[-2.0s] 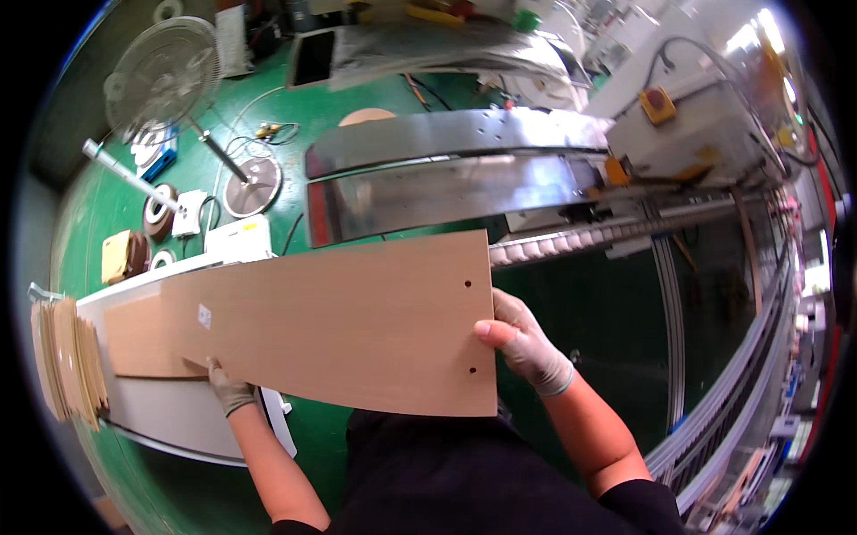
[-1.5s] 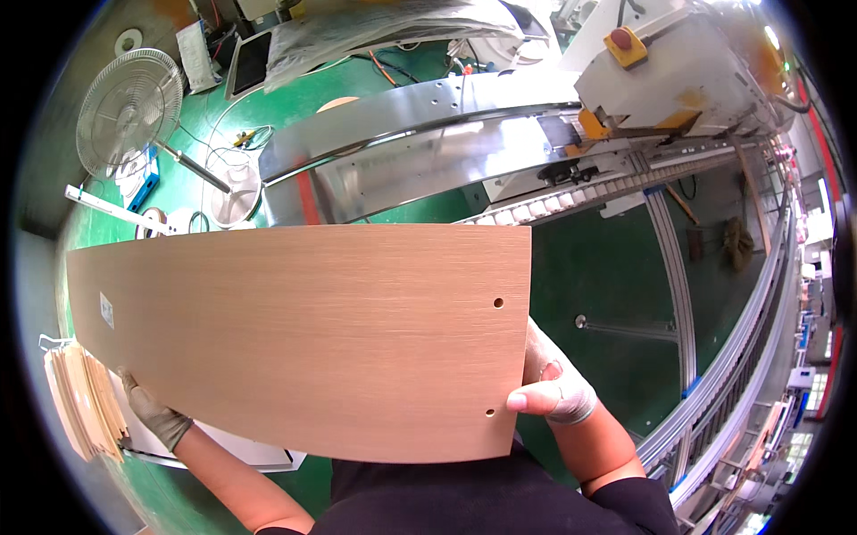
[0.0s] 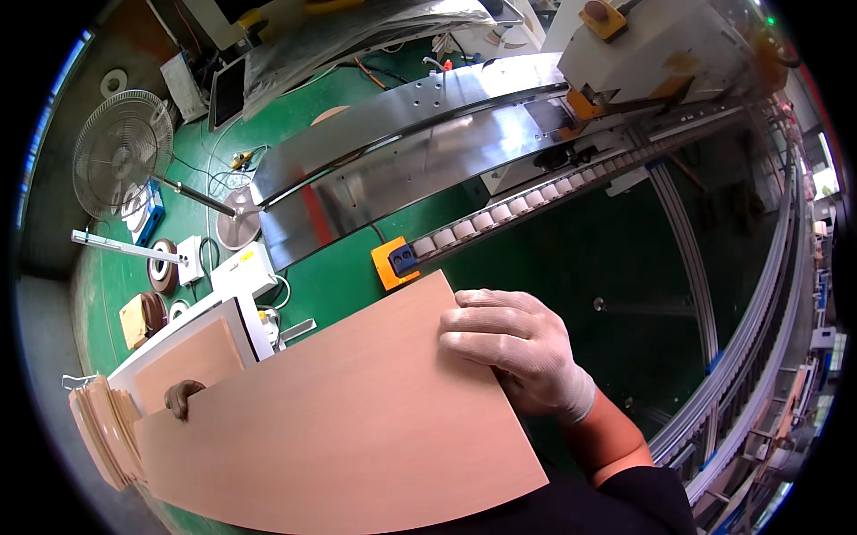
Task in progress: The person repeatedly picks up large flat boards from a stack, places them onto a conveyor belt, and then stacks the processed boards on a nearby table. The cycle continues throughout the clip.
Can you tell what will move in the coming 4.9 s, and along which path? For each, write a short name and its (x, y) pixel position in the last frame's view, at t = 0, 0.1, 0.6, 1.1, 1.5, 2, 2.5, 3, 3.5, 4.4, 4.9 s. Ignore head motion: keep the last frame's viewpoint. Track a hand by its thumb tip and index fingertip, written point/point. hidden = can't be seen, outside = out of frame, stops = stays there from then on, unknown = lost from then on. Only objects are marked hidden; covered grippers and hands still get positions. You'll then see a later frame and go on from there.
long wooden board with two holes: (321, 428) (319, 424) (337, 413) (418, 349) (431, 318) (501, 285) (524, 275) (548, 229) (608, 200) (677, 216) (716, 179)
left hand: (167, 409)/(171, 410) (163, 403)/(166, 406) (150, 389)/(152, 387) (256, 360)/(272, 345) (268, 337)/(299, 309) (431, 281)/(450, 281) (413, 226)/(412, 227) (467, 197)/(469, 221) (530, 168)/(537, 186) (577, 182)/(566, 179) (433, 263)/(413, 243)
right hand: (467, 360)/(450, 340) (460, 374)/(459, 315) (493, 408)/(495, 327) (607, 303)/(576, 284) (635, 348)/(618, 343) (620, 458)/(603, 449) (627, 468)/(611, 454) (648, 453)/(630, 446) (679, 398)/(659, 398) (702, 370)/(686, 369) (519, 258)/(521, 255)

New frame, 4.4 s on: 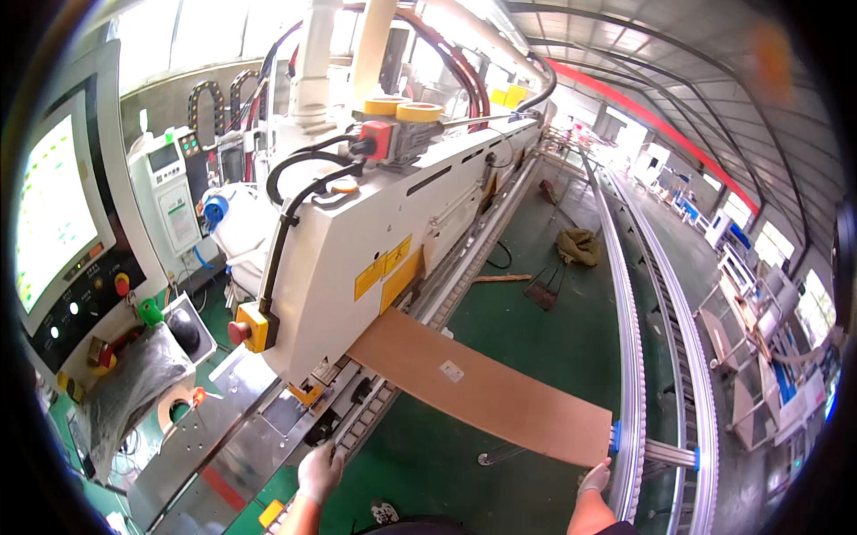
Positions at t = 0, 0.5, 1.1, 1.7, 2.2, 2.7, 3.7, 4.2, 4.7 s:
long wooden board with two holes: (475, 388) (470, 366) hidden hidden hidden hidden hidden hidden hidden
left hand: (340, 453)/(334, 450) outside unknown
right hand: (604, 459)/(589, 468) (338, 525)/(342, 516) outside (399, 534)/(401, 529) outside outside/(361, 530) outside outside unknown

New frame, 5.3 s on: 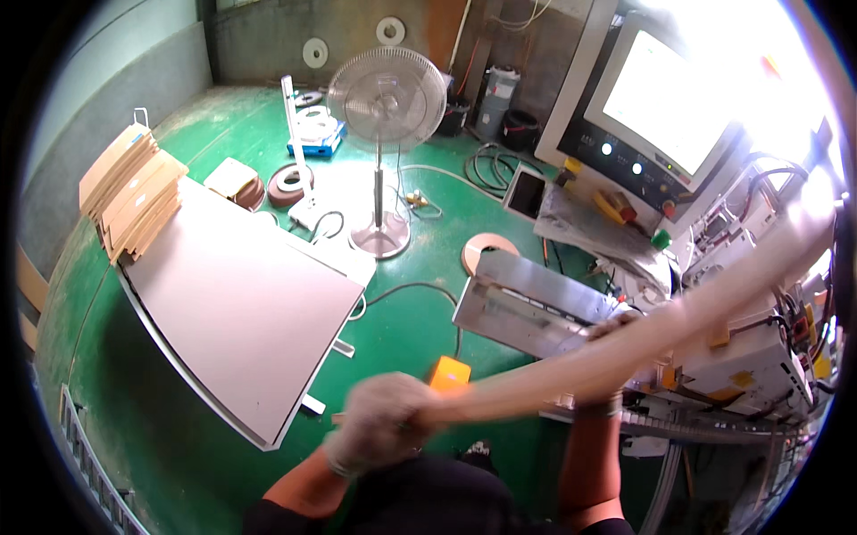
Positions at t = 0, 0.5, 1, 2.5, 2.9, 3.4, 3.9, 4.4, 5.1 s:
wide long wooden board: (603, 364) (635, 456) (653, 463) (571, 465) (589, 450) (610, 453) (647, 468) (682, 472) hidden
left hand: (441, 427)/(434, 408) (492, 410)/(493, 380) (423, 367)/(432, 375) (585, 384)/(596, 361) (578, 416)/(591, 398) (613, 421)/(623, 407) (650, 425)/(660, 412) (635, 435)/(652, 420) (374, 489)/(363, 485)
right hand: (635, 341)/(616, 323) (679, 417)/(673, 422) (717, 419)/(727, 405) outside outside outside outside outside (541, 473)/(542, 468)

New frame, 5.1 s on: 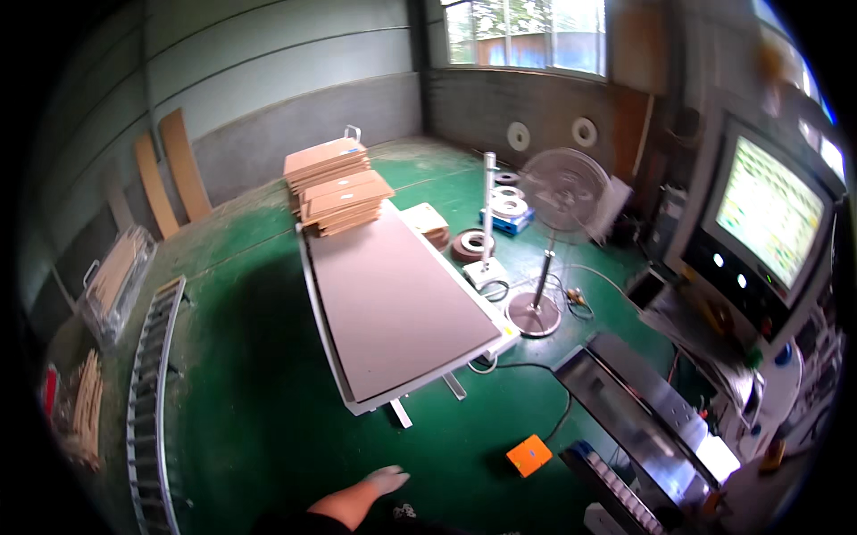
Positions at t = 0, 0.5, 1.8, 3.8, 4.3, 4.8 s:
small labelled wooden board: (348, 195) (348, 195) (348, 195) (360, 212) (357, 217) (364, 222)
narrow labelled wooden board: (340, 183) (340, 183) (340, 183) (344, 201) stops
stack of wooden boards: (348, 210) (348, 210) (348, 210) (352, 225) stops
left hand: (410, 483)/(403, 479) (307, 499)/(307, 506) (240, 369)/(240, 377) (319, 226)/(323, 232) (339, 216)/(344, 224) (340, 235)/(344, 244)
right hand: outside (418, 470)/(428, 471) (333, 315)/(344, 320) (323, 266)/(325, 274) (342, 268)/(346, 270) (338, 274)/(343, 276)

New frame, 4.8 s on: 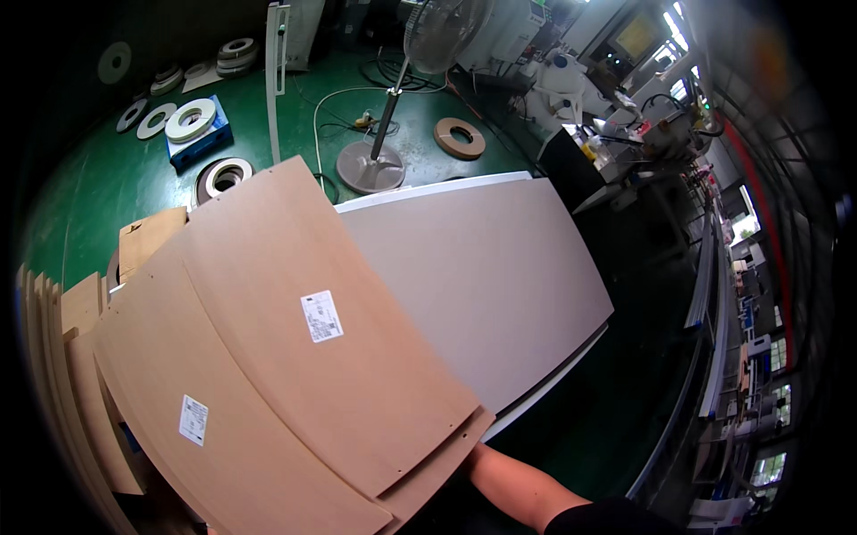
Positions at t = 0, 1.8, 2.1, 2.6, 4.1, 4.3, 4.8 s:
small labelled wooden board: (325, 321) (609, 251) (609, 251) (593, 244) (610, 245) (635, 219) (636, 160)
narrow labelled wooden board: (214, 415) (555, 259) stops
stack of wooden boards: (274, 388) (549, 267) stops
left hand: (256, 423)/(272, 413) (444, 462)/(436, 459) (606, 406)/(598, 402) (605, 249)/(589, 223) (631, 268)/(624, 254) (641, 247)/(637, 239) (642, 179)/(641, 173)
right hand: (439, 397)/(426, 390) (523, 524)/(516, 522) (559, 503)/(550, 510) (610, 424)/(606, 428) (637, 193)/(627, 203) (636, 189)/(629, 198) (662, 178)/(646, 175)

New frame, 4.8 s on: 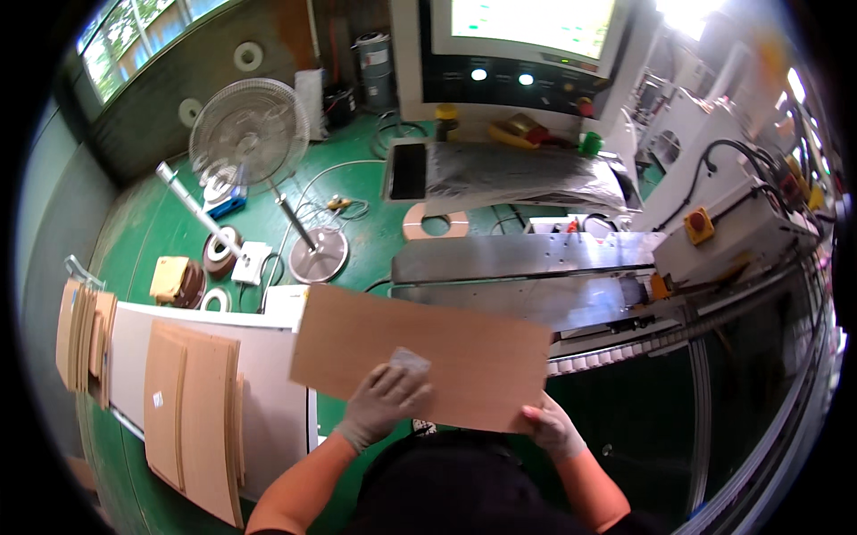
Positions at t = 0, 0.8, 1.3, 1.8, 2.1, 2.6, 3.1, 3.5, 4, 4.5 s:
small labelled wooden board: (422, 358) (567, 377) (603, 362) (651, 356) (672, 355) hidden hidden hidden hidden hidden
left hand: (408, 405)/(423, 392) (500, 393)/(516, 356) (507, 392)/(510, 369) (497, 394)/(501, 370) (502, 395)/(504, 370) (481, 387)/(470, 367) (218, 492)/(216, 492) (187, 487)/(181, 487) (205, 484)/(195, 481) (223, 452)/(214, 450)
right hand: (527, 414)/(513, 385) (558, 464)/(552, 454) (620, 441)/(610, 435) (669, 422)/(663, 413) (687, 422)/(682, 414) (586, 342)/(582, 335) (505, 350)/(522, 353) (518, 346)/(528, 356) (512, 345)/(526, 352) (509, 345)/(524, 351)

